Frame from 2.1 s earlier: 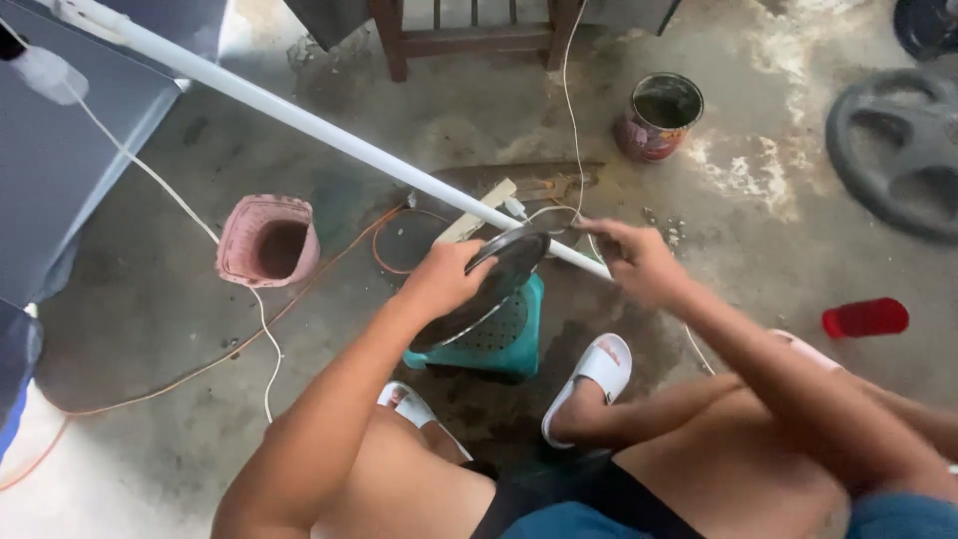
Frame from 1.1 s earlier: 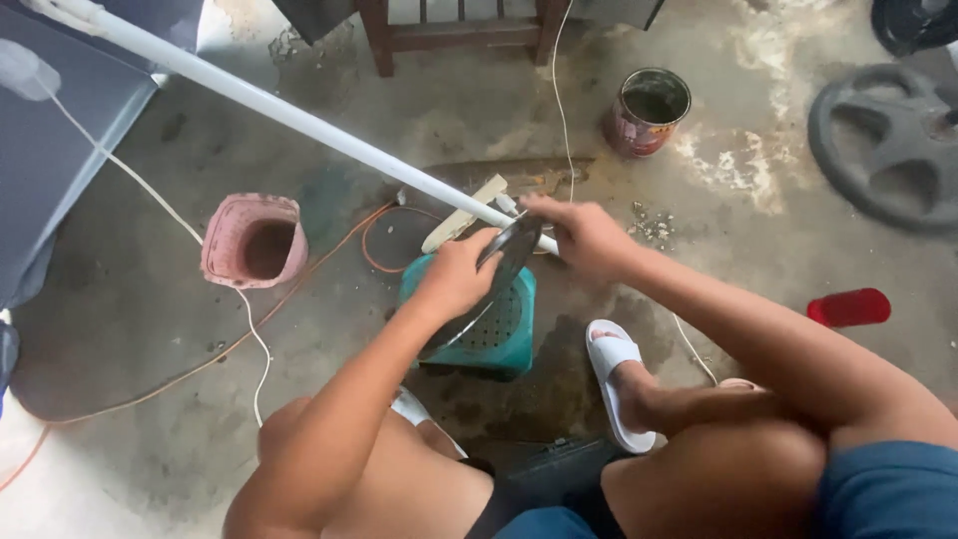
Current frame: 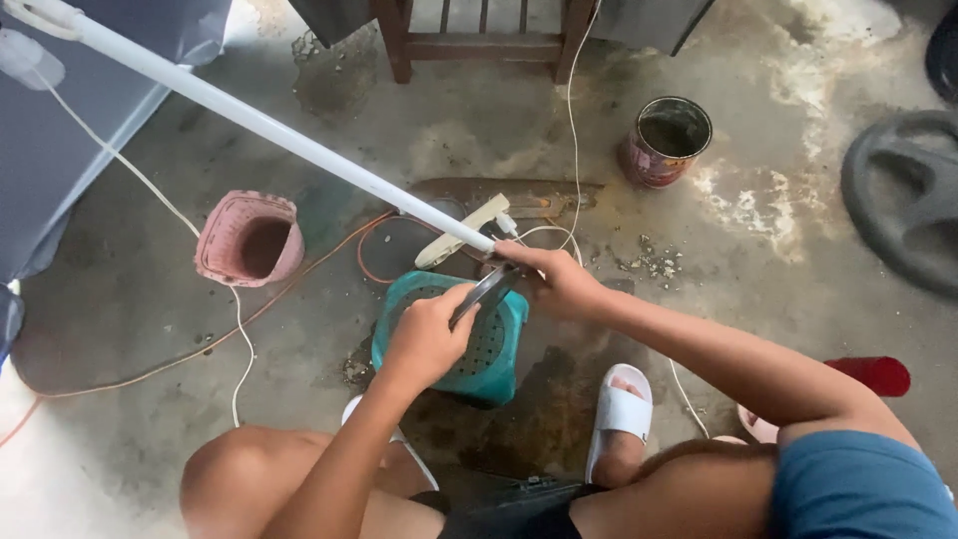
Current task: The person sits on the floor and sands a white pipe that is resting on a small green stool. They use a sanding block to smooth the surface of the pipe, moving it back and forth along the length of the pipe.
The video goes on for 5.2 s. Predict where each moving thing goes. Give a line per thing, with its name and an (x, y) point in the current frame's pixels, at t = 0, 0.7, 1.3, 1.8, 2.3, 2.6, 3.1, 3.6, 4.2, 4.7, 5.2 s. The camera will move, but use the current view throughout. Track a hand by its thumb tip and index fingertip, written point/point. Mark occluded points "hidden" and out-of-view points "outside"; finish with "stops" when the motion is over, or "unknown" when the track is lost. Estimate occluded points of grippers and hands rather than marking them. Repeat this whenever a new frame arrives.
brown piece of sandpaper: (501, 260) (502, 239) (532, 264) (519, 253) (539, 267) (529, 253) (533, 259) (531, 258) (526, 249) (517, 256) (529, 253)
left hand: (473, 305)/(474, 292) (475, 291)/(473, 278) (482, 299)/(480, 281) (479, 297)/(479, 277) (483, 300)/(483, 280) (487, 291)/(485, 273) (492, 299)/(496, 281) stops
right hand: (526, 269)/(492, 244) (526, 263)/(493, 233) (546, 278)/(521, 250) (543, 273)/(517, 242) (552, 288)/(527, 261) (553, 276)/(523, 241) (552, 281)/(526, 262) (555, 283)/(530, 258) (552, 294)/(529, 246) (547, 310)/(525, 250) (541, 311)/(527, 261)

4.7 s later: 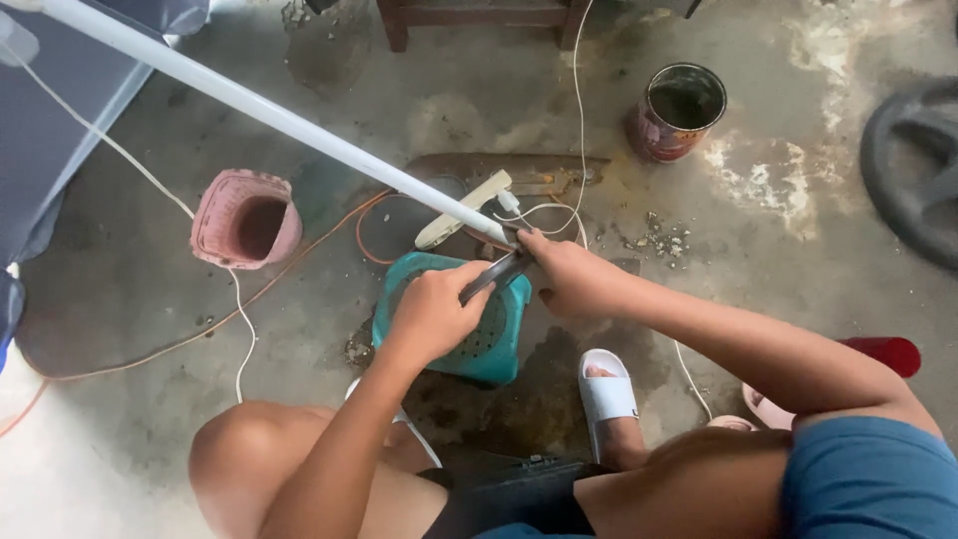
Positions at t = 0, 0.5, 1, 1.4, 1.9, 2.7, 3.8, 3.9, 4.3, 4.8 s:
brown piece of sandpaper: (515, 238) (527, 236) (520, 232) (524, 236) (514, 230) (518, 229) (534, 234) (532, 236) (525, 233) (508, 235)
right hand: (547, 295)/(523, 231) (540, 296)/(526, 244) (539, 287)/(522, 226) (540, 282)/(527, 241) (534, 284)/(524, 238) (535, 282)/(520, 234) (542, 274)/(525, 239) (546, 278)/(525, 237) (543, 278)/(529, 242) (538, 284)/(516, 232)

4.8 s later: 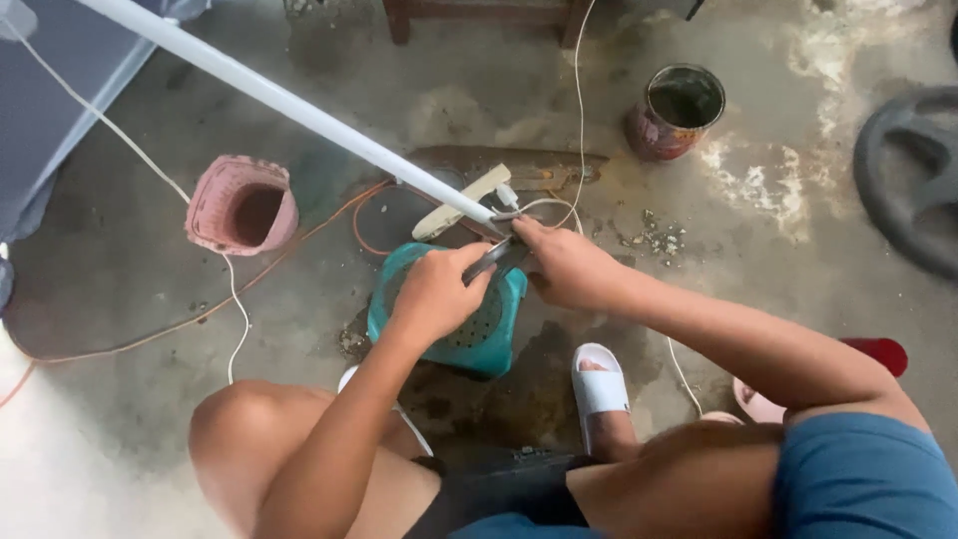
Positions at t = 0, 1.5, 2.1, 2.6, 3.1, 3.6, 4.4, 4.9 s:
left hand: (482, 268)/(491, 254) (474, 256)/(481, 263) (474, 257)/(480, 259) (471, 256)/(470, 273) (467, 257)/(469, 272) (467, 255)/(463, 277) (473, 261)/(475, 266) (475, 260)/(476, 256)
right hand: (537, 275)/(516, 223) (534, 287)/(501, 215) (533, 279)/(501, 210) (533, 287)/(497, 222) (526, 289)/(488, 227) (528, 288)/(489, 225) (527, 273)/(509, 205) (529, 271)/(507, 207)

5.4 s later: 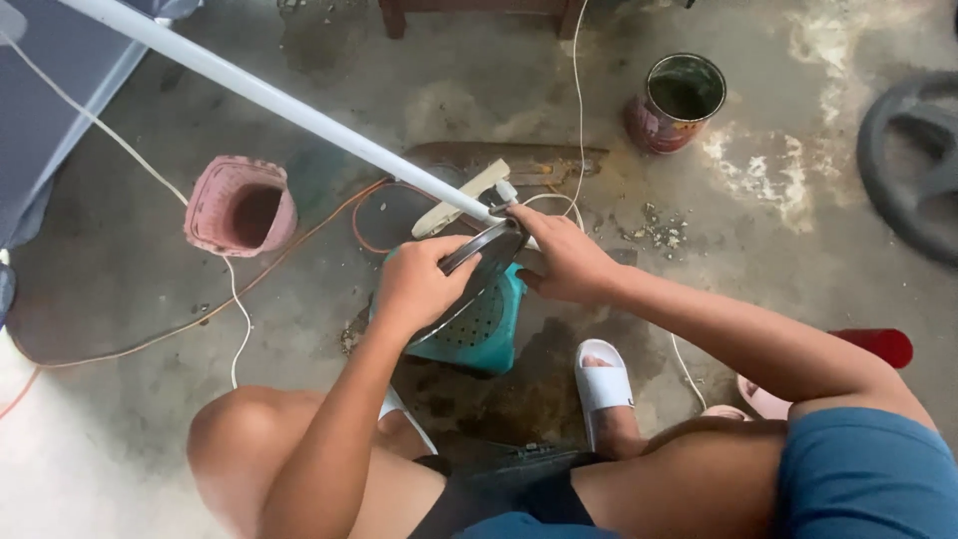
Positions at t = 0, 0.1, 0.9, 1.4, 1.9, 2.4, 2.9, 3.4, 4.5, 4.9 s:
brown piece of sandpaper: (506, 213) (519, 217) (508, 214) (524, 217) (513, 214) (494, 243) (515, 212) (506, 229) (504, 218) (509, 214)
left hand: (471, 259)/(472, 249) (469, 262)/(472, 249) (467, 260)/(471, 248) (462, 258)/(465, 244) (464, 259)/(465, 241) (454, 273)/(454, 255) (471, 264)/(472, 243) (477, 267)/(474, 249) (467, 250)/(462, 240) (471, 249)/(460, 236)
right hand: (525, 277)/(512, 208) (528, 276)/(518, 213) (522, 267)/(512, 205) (519, 267)/(513, 215) (525, 258)/(507, 208) (497, 258)/(486, 238) (515, 255)/(511, 198) (513, 277)/(503, 217) (514, 277)/(506, 210) (523, 268)/(512, 206)

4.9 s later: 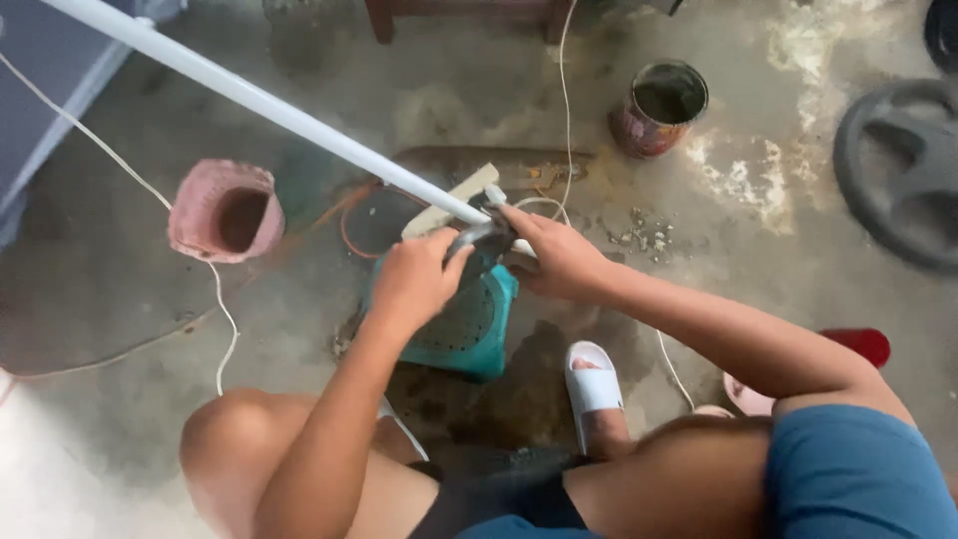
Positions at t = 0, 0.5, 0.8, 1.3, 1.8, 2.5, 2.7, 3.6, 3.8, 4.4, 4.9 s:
right hand: (515, 272)/(504, 210) (517, 278)/(506, 219) (518, 279)/(507, 222) (525, 275)/(516, 229) (515, 276)/(503, 216) (517, 281)/(510, 216) (516, 283)/(503, 218) (518, 271)/(503, 216) (527, 266)/(512, 224) (523, 270)/(507, 222) (516, 274)/(497, 221)

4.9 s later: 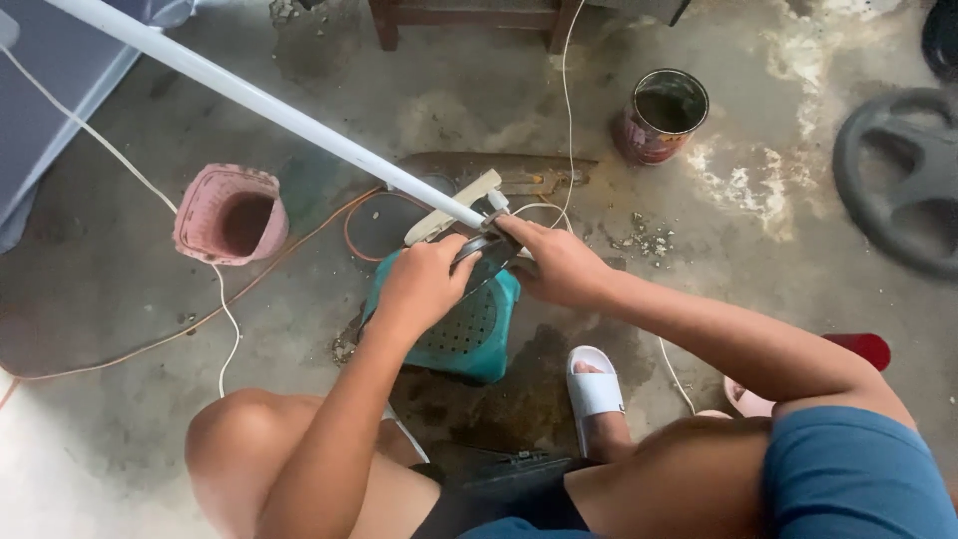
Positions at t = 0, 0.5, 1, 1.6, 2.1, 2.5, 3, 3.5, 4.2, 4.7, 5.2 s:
left hand: (467, 254)/(461, 245) (468, 253)/(462, 246) (468, 253)/(461, 242) (469, 256)/(462, 247) (472, 258)/(466, 248) (472, 256)/(465, 251) (473, 253)/(469, 244) (473, 256)/(470, 247) (471, 256)/(467, 245) (471, 258)/(461, 257) (470, 250)/(455, 263)

